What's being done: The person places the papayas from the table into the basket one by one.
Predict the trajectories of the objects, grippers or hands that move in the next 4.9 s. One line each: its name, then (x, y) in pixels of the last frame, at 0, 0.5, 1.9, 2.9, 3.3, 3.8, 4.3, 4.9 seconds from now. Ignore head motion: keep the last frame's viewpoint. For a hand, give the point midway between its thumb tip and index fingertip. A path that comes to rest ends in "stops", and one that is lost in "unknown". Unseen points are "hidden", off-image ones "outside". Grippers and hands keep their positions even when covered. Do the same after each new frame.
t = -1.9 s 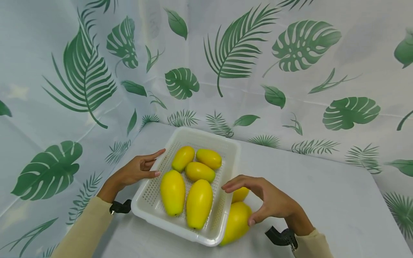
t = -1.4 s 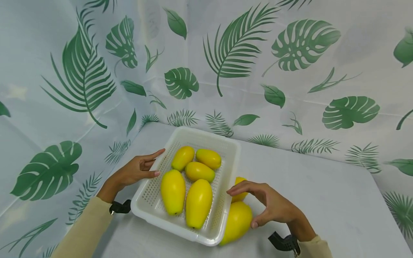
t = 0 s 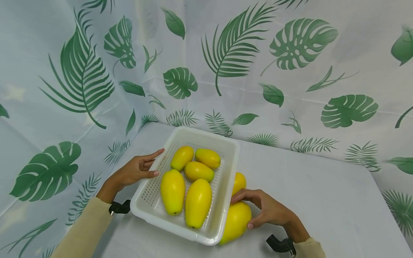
large yellow papaya: (237, 221) (235, 229) (244, 245) (241, 230) (237, 220) (228, 202) (223, 185) (219, 168)
right hand: (245, 210) (240, 221) (249, 242) (251, 221) (246, 211) (237, 195) (232, 180) (227, 163)

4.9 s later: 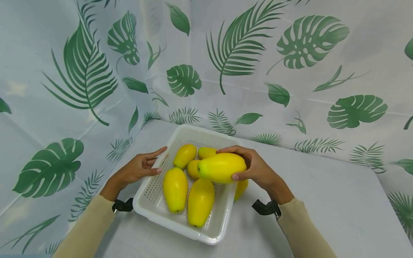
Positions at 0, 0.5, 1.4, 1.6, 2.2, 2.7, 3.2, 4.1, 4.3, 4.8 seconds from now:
large yellow papaya: (223, 168) (220, 156) (215, 151) (214, 160) stops
right hand: (231, 163) (230, 152) (223, 147) (224, 146) (244, 142) (251, 143) (254, 148) (255, 160) (254, 162) (255, 167)

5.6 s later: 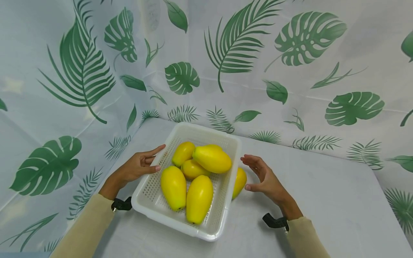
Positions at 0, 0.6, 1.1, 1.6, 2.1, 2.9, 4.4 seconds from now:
small yellow papaya: (239, 182) (239, 182) (239, 181) (241, 182) (243, 182) (247, 180) (250, 175)
right hand: (251, 170) (247, 174) (242, 177) (241, 181) (244, 181) (251, 178) (256, 173)

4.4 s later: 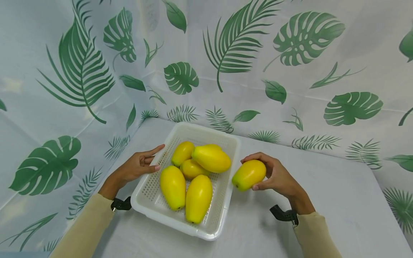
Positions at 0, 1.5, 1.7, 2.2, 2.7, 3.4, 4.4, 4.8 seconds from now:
small yellow papaya: (249, 175) (238, 175) (236, 176) (230, 175) (224, 173) (216, 170) (205, 169) (202, 169)
right hand: (255, 173) (244, 172) (242, 173) (236, 172) (230, 171) (221, 168) (210, 167) (207, 168)

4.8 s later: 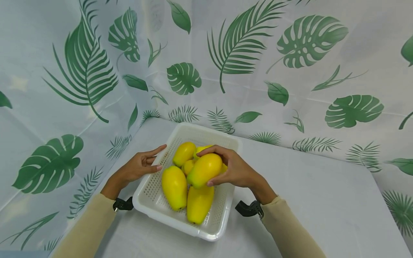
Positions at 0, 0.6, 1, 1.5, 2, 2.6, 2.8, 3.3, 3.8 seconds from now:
small yellow papaya: (205, 170) (202, 170) (199, 170) (197, 171) (193, 177) (192, 181) stops
right hand: (210, 168) (206, 167) (204, 167) (201, 168) (199, 168) (203, 168) (205, 166) (213, 158) (221, 157)

